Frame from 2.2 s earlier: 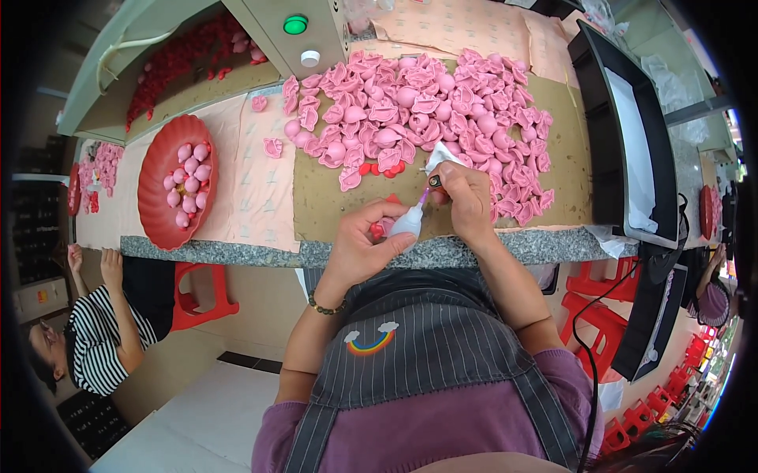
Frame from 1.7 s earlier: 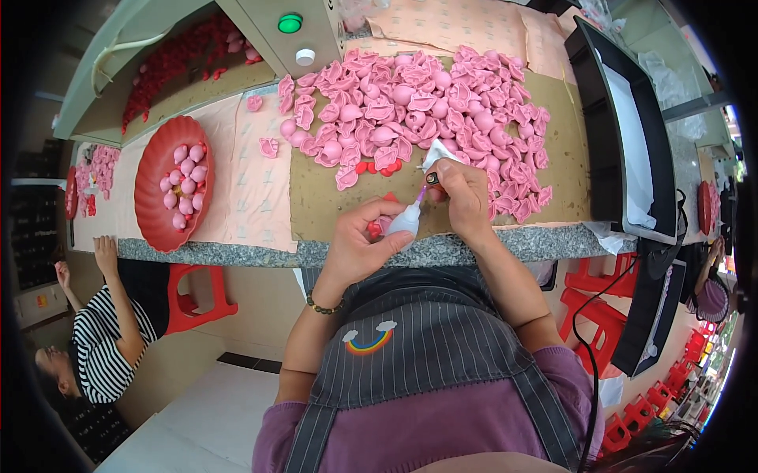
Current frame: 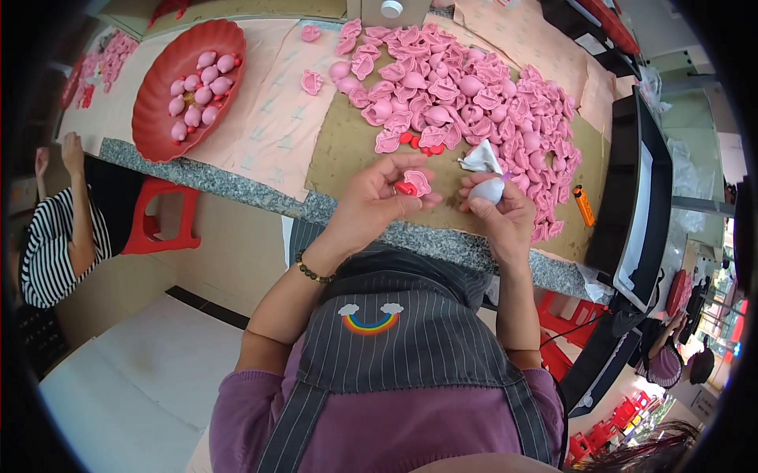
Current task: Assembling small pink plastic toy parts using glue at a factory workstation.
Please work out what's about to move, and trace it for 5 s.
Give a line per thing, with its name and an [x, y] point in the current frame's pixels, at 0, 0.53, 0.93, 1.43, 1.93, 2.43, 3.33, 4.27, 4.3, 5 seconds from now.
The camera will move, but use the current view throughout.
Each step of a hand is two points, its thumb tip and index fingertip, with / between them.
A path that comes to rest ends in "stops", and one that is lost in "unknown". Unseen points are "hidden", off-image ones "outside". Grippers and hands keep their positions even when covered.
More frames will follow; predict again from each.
white glue bottle with purple nozzle: [487, 192] [466, 190] [466, 202] [494, 169] [525, 210] [504, 205] [501, 205] stops
pink toy shell with red piece: [413, 184] [419, 188] [426, 195] [429, 180] [427, 182] [425, 184] stops
right hand: [471, 200]/[472, 181] [435, 191]/[444, 182] [438, 198]/[447, 191] [490, 175]/[489, 155] [519, 219]/[524, 202] [486, 209]/[503, 194] [481, 208]/[499, 193] [480, 205]/[493, 196] stops

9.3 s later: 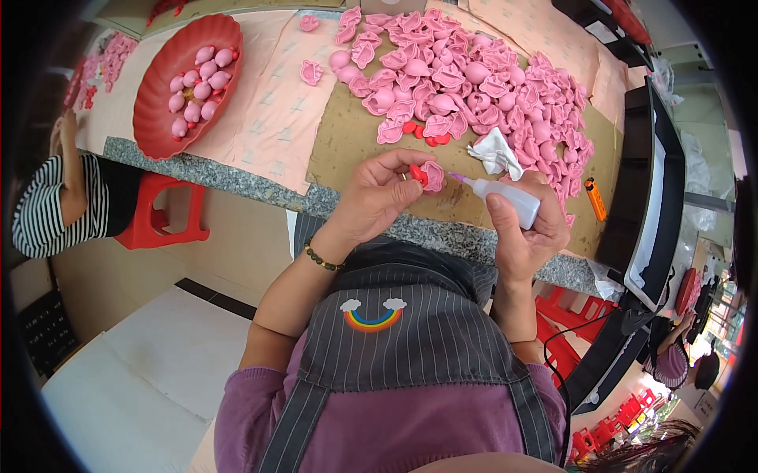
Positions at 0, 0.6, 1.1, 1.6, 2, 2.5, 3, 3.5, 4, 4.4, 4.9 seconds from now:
white glue bottle with purple nozzle: [508, 200] [502, 204] [494, 208] [495, 206] [501, 208] [500, 207] [494, 207] [499, 209] [500, 200] [497, 209] [512, 205]
pink toy shell with red piece: [429, 176] [423, 167] [424, 167] [423, 167] [420, 165] [422, 168] [422, 171] [424, 173] [424, 176] [419, 166] [406, 166]
left hand: [415, 184]/[428, 156] [410, 174]/[428, 147] [413, 175]/[429, 147] [409, 174]/[426, 148] [406, 172]/[426, 145] [407, 174]/[426, 149] [412, 182]/[428, 151] [412, 183]/[428, 154] [412, 186]/[430, 155] [400, 170]/[424, 144] [389, 170]/[416, 148]
right hand: [490, 195]/[507, 189] [488, 199]/[502, 192] [476, 207]/[490, 197] [478, 205]/[493, 197] [484, 203]/[499, 201] [485, 202]/[499, 200] [474, 205]/[491, 197] [479, 208]/[496, 197] [481, 199]/[497, 188] [477, 206]/[493, 197] [506, 222]/[509, 196]

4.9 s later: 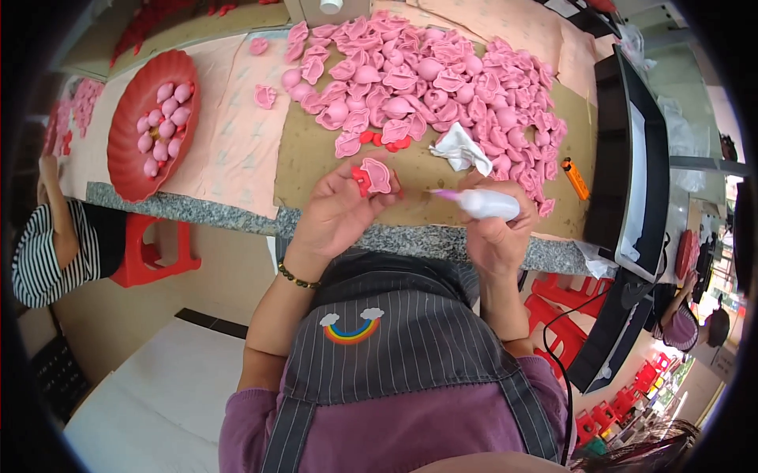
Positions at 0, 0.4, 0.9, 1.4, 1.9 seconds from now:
white glue bottle with purple nozzle: [487, 203] [492, 221] [461, 181] [452, 207] [480, 189]
pink toy shell with red piece: [373, 176] [344, 160] [354, 158] [389, 171] [394, 175]
crumpled white tissue: [461, 149] [461, 149] [455, 143] [407, 177] [433, 178]
left hand: [355, 183]/[382, 155] [315, 157]/[361, 140] [319, 152]/[366, 145] [363, 158]/[407, 155] [364, 164]/[409, 168]
right hand: [481, 223]/[483, 194] [464, 221]/[485, 208] [475, 170]/[475, 150] [421, 188]/[420, 174] [439, 179]/[443, 172]

